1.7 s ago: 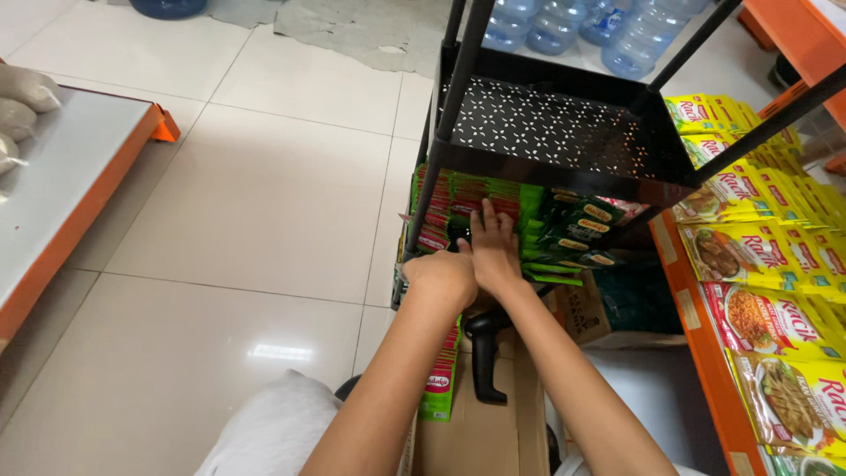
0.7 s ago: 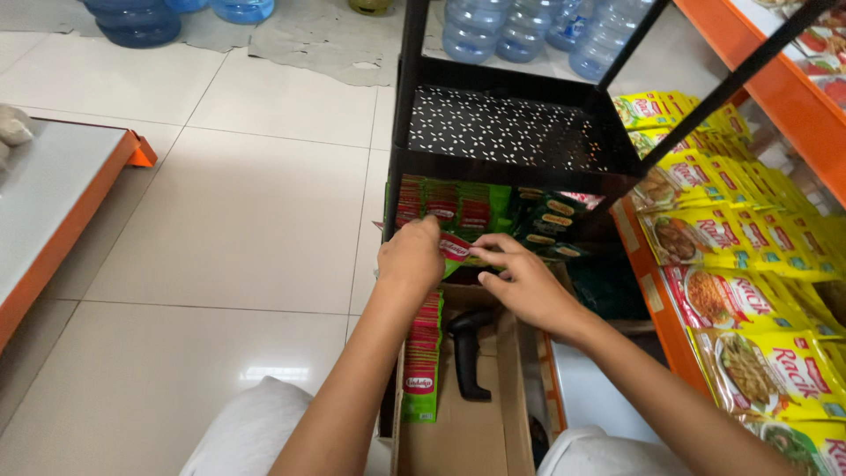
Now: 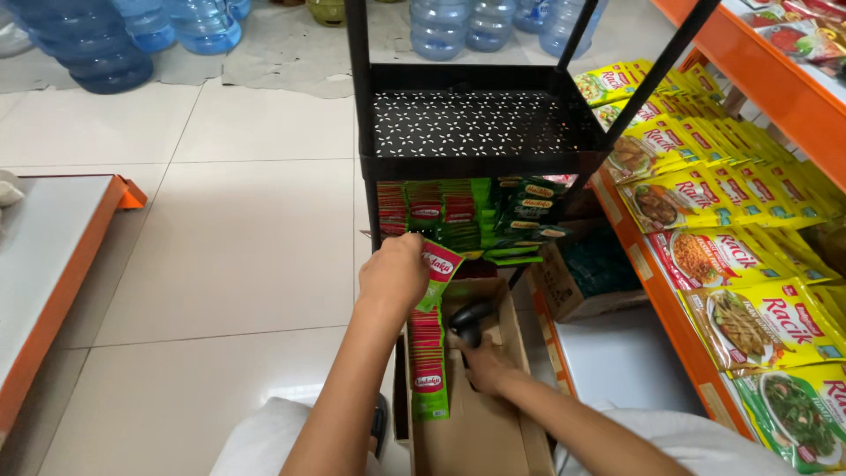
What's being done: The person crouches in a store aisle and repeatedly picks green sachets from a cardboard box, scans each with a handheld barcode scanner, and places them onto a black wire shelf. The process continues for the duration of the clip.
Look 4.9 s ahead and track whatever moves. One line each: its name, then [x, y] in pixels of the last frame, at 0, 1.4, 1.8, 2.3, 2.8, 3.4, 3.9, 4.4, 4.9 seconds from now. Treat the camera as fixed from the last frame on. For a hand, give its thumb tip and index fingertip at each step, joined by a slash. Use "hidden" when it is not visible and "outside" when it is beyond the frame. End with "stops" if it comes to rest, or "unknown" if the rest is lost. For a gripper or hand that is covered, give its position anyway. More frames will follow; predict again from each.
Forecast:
black handheld barcode scanner: [469, 331] [485, 406] [488, 406] [494, 407] [498, 412] [496, 416] [501, 418] [507, 413] [472, 363]
green and red Ladaku sachet: [435, 274] [450, 268] [452, 270] [443, 285] [448, 295] [453, 295] [455, 297] [460, 301] [471, 281]
left hand: [415, 261]/[412, 260] [438, 243]/[431, 248] [467, 245]/[469, 258] [452, 257]/[458, 252] [447, 268]/[466, 270] [450, 270]/[470, 272] [454, 269]/[474, 269] [460, 271]/[479, 270] [463, 266]/[483, 264]
right hand: [467, 371]/[451, 339] outside/[456, 420] [476, 475]/[460, 419] [481, 465]/[470, 411] [480, 472]/[478, 424] outside/[475, 431] outside/[478, 436] [485, 475]/[483, 432] [462, 396]/[483, 357]

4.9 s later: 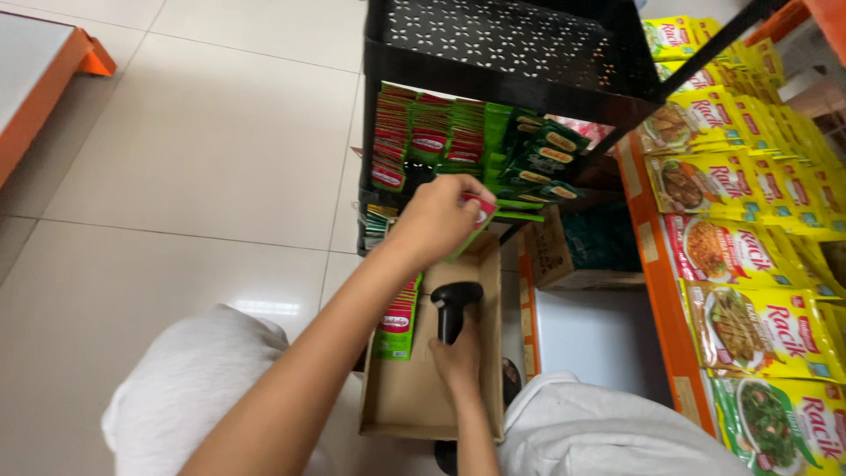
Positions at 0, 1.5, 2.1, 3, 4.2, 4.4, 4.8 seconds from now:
green and red Ladaku sachet: [475, 222] [462, 254] [406, 331] [401, 333] [407, 322] [405, 322] [396, 322]
left hand: [470, 204]/[493, 206] [469, 208]/[482, 203] [469, 202]/[479, 199] [467, 201]/[478, 200] [462, 202]/[473, 201] [464, 201]/[475, 200] [439, 177]/[445, 170]
right hand: [433, 341]/[462, 308] [465, 278]/[465, 272] [423, 344]/[420, 343] [414, 350]/[414, 347] [380, 355]/[381, 348] [381, 355]/[381, 356] [388, 328]/[382, 321]

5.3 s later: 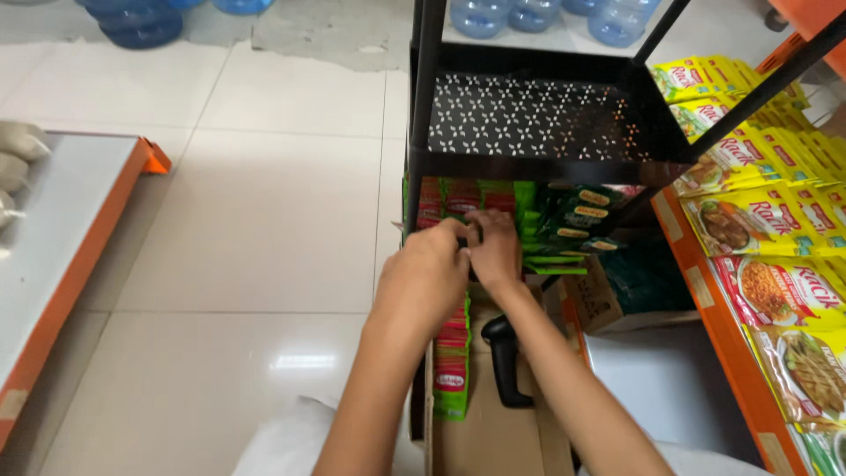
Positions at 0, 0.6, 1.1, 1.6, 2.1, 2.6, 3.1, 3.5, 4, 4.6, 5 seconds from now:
black handheld barcode scanner: [502, 352] [502, 352] [502, 352] [502, 352] [512, 337] [501, 374] [512, 410] [523, 413] [522, 421] [527, 435] [524, 436]
green and red Ladaku sachet: hidden hidden [499, 340] [483, 346] [489, 332] [468, 320] [484, 301] [463, 303] [458, 314] [457, 319] [457, 322]
left hand: [462, 250]/[466, 237] [456, 248]/[456, 232] [514, 297]/[509, 293] [495, 328]/[485, 323] [487, 312]/[484, 324] [448, 295]/[460, 290] [466, 282]/[488, 266] [443, 284]/[470, 295] [438, 298]/[470, 292] [438, 300]/[471, 277] [443, 299]/[466, 287]
right hand: [473, 222]/[468, 214] [473, 204]/[473, 190] [526, 327]/[523, 320] [516, 326]/[510, 324] [487, 365]/[498, 337] [498, 412]/[523, 377] [506, 466]/[497, 433] [511, 465]/[505, 433] [507, 471]/[498, 449] [510, 469]/[506, 467] [506, 464]/[502, 464]

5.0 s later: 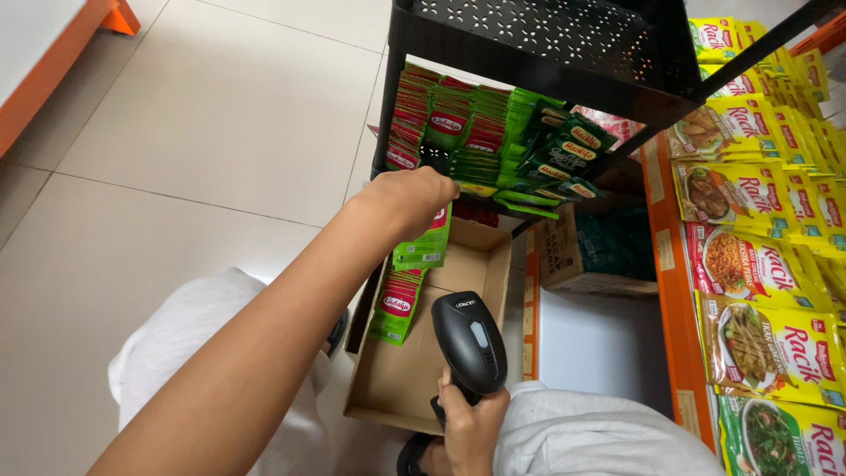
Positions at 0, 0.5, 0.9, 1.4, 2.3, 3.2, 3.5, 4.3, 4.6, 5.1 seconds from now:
black handheld barcode scanner: [467, 356] [464, 357] [460, 333] [438, 340] [451, 344] stops
green and red Ladaku sachet: [424, 238] [423, 240] [421, 241] [418, 241] [424, 309] [403, 326] stops
left hand: [415, 211]/[441, 205] [410, 212]/[436, 207] [414, 212]/[434, 208] [409, 210]/[452, 202] [432, 279]/[450, 266] [424, 274]/[433, 249] [428, 270]/[437, 244] [426, 251]/[433, 234] [408, 221]/[416, 212] [403, 207]/[413, 192]
right hand: [443, 381]/[439, 381] [441, 383]/[438, 385] [441, 367]/[469, 342] [427, 375]/[450, 343] [414, 346]/[416, 318] [428, 342]/[420, 334] [420, 344]/[413, 339] [415, 342]/[440, 305] [446, 264]/[455, 229] [465, 139]/[470, 115]

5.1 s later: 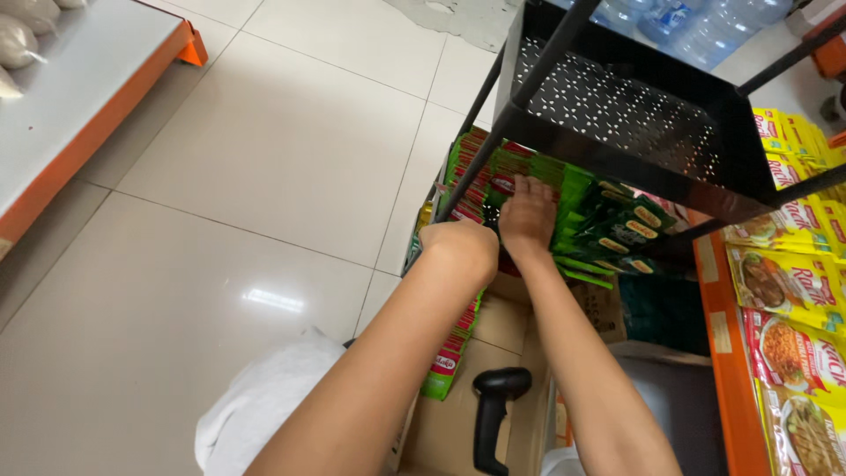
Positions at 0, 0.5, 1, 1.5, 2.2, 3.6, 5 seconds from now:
black handheld barcode scanner: [493, 407] [493, 407] [493, 407] [493, 407] [506, 388] [562, 432] [540, 432]
green and red Ladaku sachet: hidden hidden [546, 247] [493, 289] [481, 291] [535, 302] [513, 309]
left hand: [465, 271]/[471, 254] [478, 262]/[480, 254] [532, 259]/[533, 225] [508, 270]/[500, 266] [483, 265]/[487, 275] [525, 290]/[542, 269] [509, 282]/[529, 285]
right hand: [512, 200]/[518, 177] [521, 192]/[525, 188] [577, 242]/[576, 233] [495, 394]/[509, 349] [482, 413]/[541, 377] [529, 436]/[529, 431] [514, 430]/[557, 402]

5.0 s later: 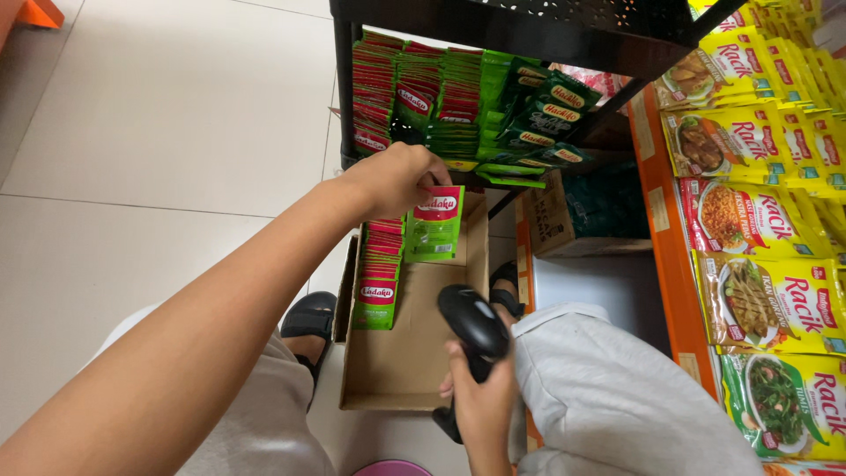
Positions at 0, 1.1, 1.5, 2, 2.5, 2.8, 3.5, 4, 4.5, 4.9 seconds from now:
black handheld barcode scanner: [475, 341] [422, 358] [447, 251] [437, 252] [433, 262] stops
green and red Ladaku sachet: [434, 223] [417, 206] [397, 203] [391, 227] [391, 302] [385, 314] [386, 314] [382, 310] [381, 316] [380, 318]
left hand: [422, 194]/[447, 193] [409, 177]/[430, 170] [396, 178]/[411, 174] [383, 200]/[401, 199] [390, 204]/[409, 203] [388, 201]/[403, 202] [382, 210]/[401, 193] [382, 212]/[400, 193] [367, 220]/[383, 200] [371, 228]/[378, 203]
right hand: [453, 345]/[496, 308] [418, 379]/[430, 346] [431, 274]/[463, 242] [435, 269]/[439, 249] [406, 311]/[410, 304] [400, 327]/[401, 317] [400, 325]/[403, 318] [396, 328]/[402, 324] [388, 334]/[397, 299] [390, 337]/[419, 294]

